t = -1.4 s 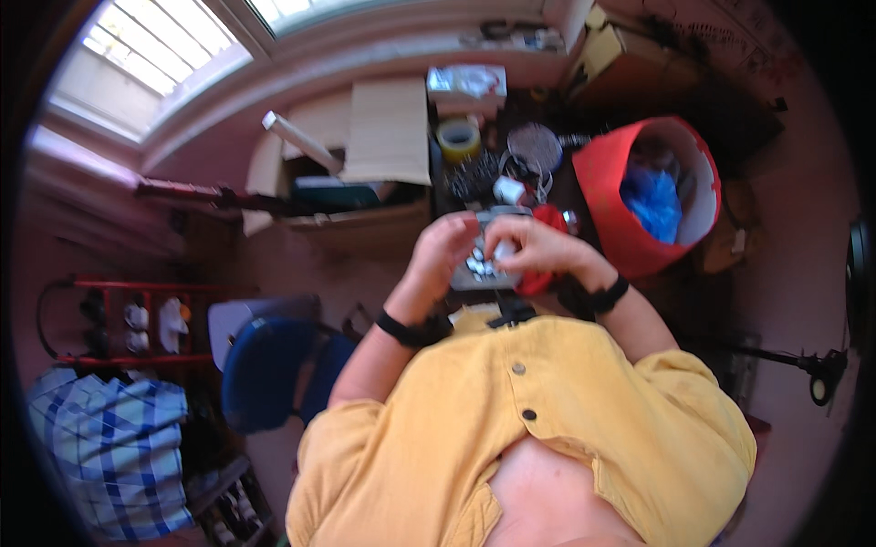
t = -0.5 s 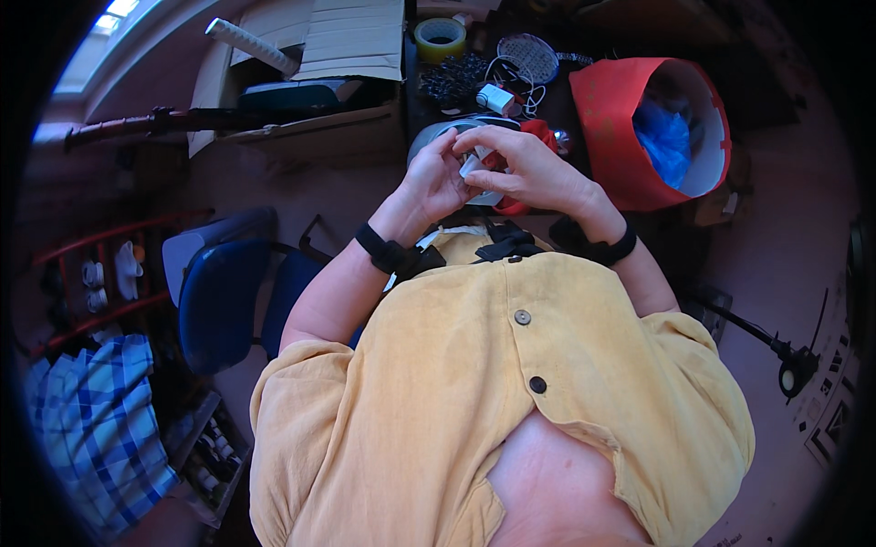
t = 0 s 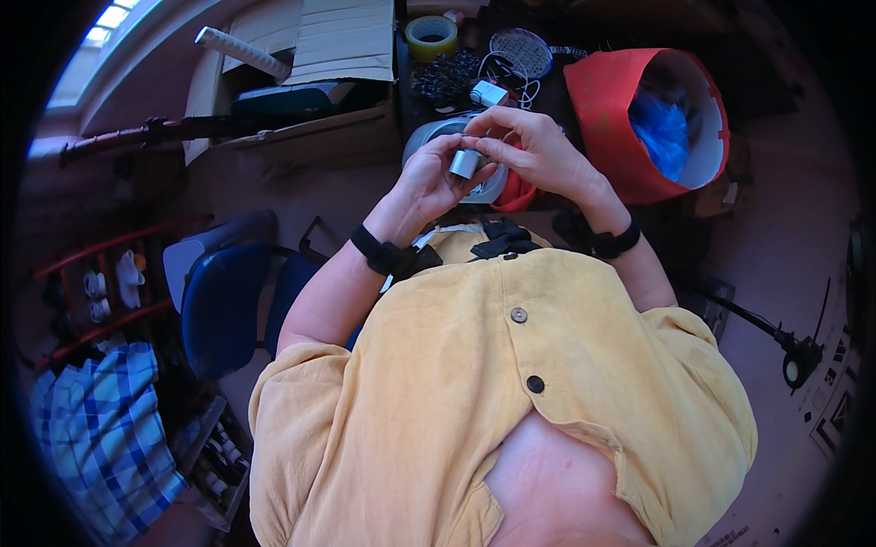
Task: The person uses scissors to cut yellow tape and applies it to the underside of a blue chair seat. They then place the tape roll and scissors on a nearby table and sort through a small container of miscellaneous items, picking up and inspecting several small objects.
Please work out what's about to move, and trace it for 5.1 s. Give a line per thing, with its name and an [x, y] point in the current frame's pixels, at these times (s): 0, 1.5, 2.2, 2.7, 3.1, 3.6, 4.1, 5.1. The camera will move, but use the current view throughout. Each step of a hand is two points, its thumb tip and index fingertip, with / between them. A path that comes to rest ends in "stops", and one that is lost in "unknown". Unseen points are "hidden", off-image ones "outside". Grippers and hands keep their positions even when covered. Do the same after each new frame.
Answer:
small white plug adapter: [465, 164] [500, 141] [493, 142] [489, 133] [457, 138] stops
left hand: [452, 132]/[477, 131] [444, 136]/[455, 128] [445, 139]/[452, 131] [448, 134]/[461, 127] [440, 161]/[407, 134] [430, 189]/[414, 137] [422, 169]/[413, 100] [426, 181]/[424, 123]
right hand: [479, 144]/[471, 131] [481, 154]/[493, 131] [485, 163]/[488, 141] [484, 164]/[484, 142] [497, 167]/[511, 132] [489, 189]/[495, 138] [498, 169]/[507, 108] [493, 174]/[492, 122]

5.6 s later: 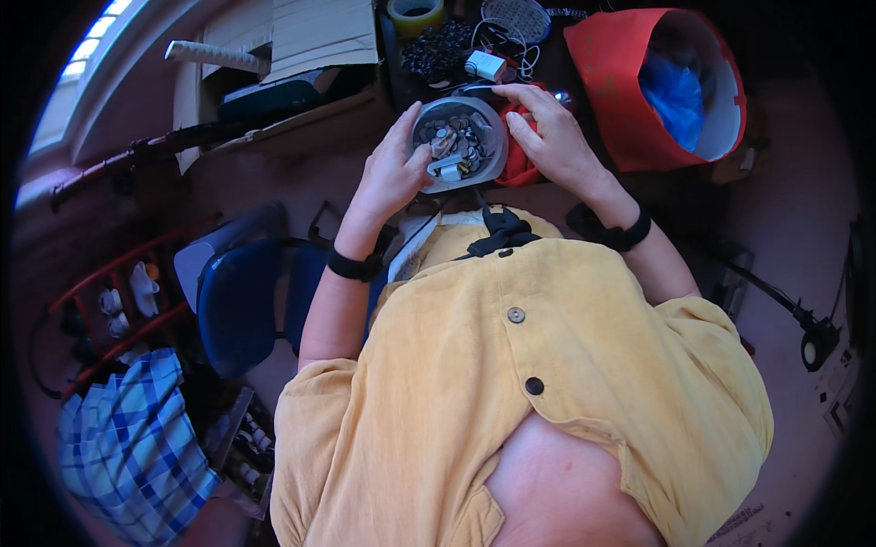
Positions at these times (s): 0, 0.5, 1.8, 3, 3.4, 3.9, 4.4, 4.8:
small clear plastic bag: [443, 142] [440, 135] [466, 120] [472, 111] [457, 120] [465, 127] [461, 143] [461, 143]
left hand: [423, 149]/[418, 103] [416, 132]/[418, 100] [459, 127]/[466, 110] [438, 126]/[448, 128] [417, 133]/[430, 131] [445, 144]/[444, 143] [449, 128]/[447, 125] [451, 122]/[445, 124]
right hand: [513, 116]/[501, 93] [468, 154]/[465, 152] [488, 120]/[471, 123] [502, 94]/[483, 109] [488, 102]/[469, 112] [480, 127]/[471, 127] [495, 101]/[494, 100] [483, 82]/[497, 59]

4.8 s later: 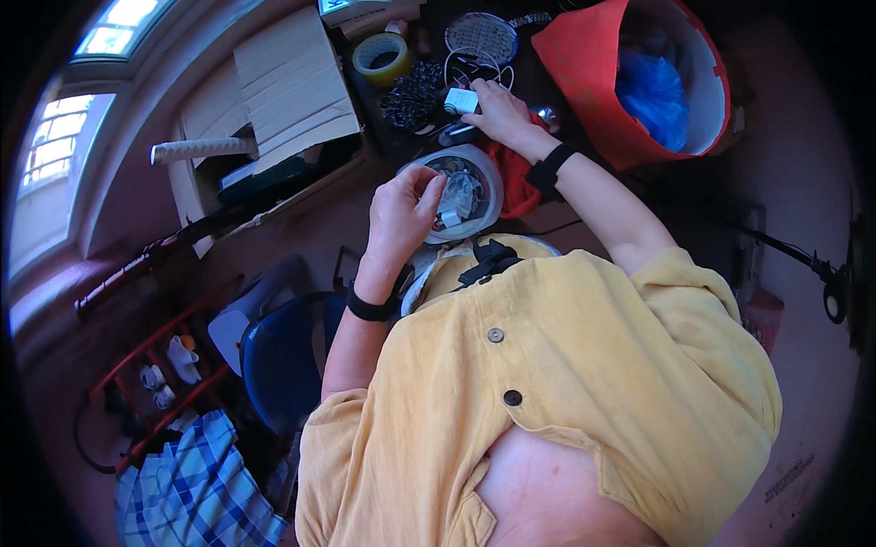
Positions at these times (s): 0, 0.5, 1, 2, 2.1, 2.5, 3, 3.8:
larger white charger block: [461, 101] [478, 123] [464, 186] stops
white and grey plug-in doorbell receiver: [458, 133] [458, 133] [458, 133] [473, 119] [464, 144] [440, 161] [460, 159] [453, 178]
left hand: [443, 179]/[438, 179] [433, 173]/[436, 162] [434, 181]/[439, 171] [438, 171]/[440, 156] [435, 162]/[433, 137] [403, 146]/[432, 142] [412, 150]/[448, 142] [434, 165]/[467, 148]
right hand: [465, 116]/[473, 89] [495, 103]/[473, 127] [462, 195]/[481, 178] [482, 132]/[470, 118] [474, 153]/[456, 140] [465, 209]/[438, 125] [455, 159]/[446, 130] [469, 169]/[451, 152]

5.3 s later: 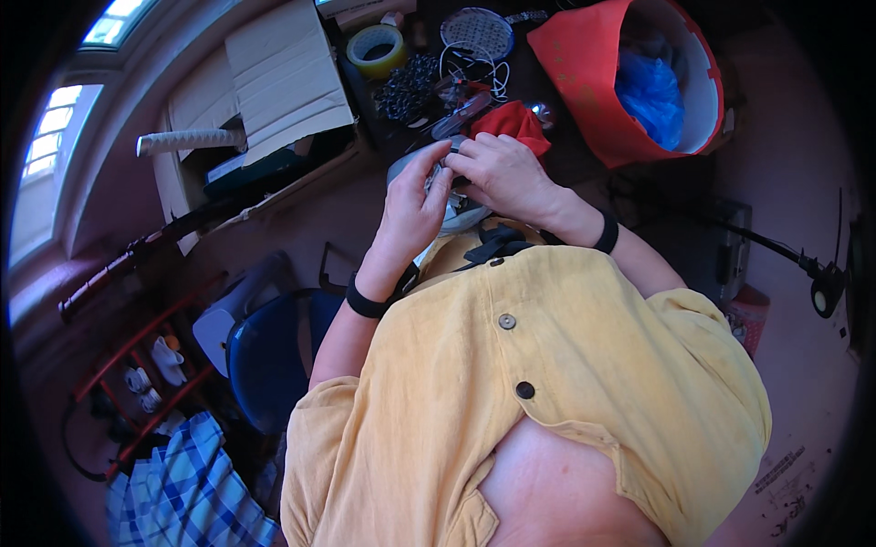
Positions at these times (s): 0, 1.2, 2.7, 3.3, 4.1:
clear plastic container of odds and ends: [438, 189] [456, 182] stops
small red battery pack: hidden [479, 89] [457, 176] stops
white cable: [475, 68] [475, 68] [507, 54] [456, 79] [464, 62]
left hand: [447, 171]/[449, 144] [422, 156]/[428, 142] [437, 100]/[419, 62] [389, 72]/[411, 70] [410, 52]/[435, 52]
right hand: [463, 186]/[452, 165] [504, 123]/[481, 118] [549, 62]/[535, 52] [509, 94]/[511, 83] [472, 105]/[465, 108]

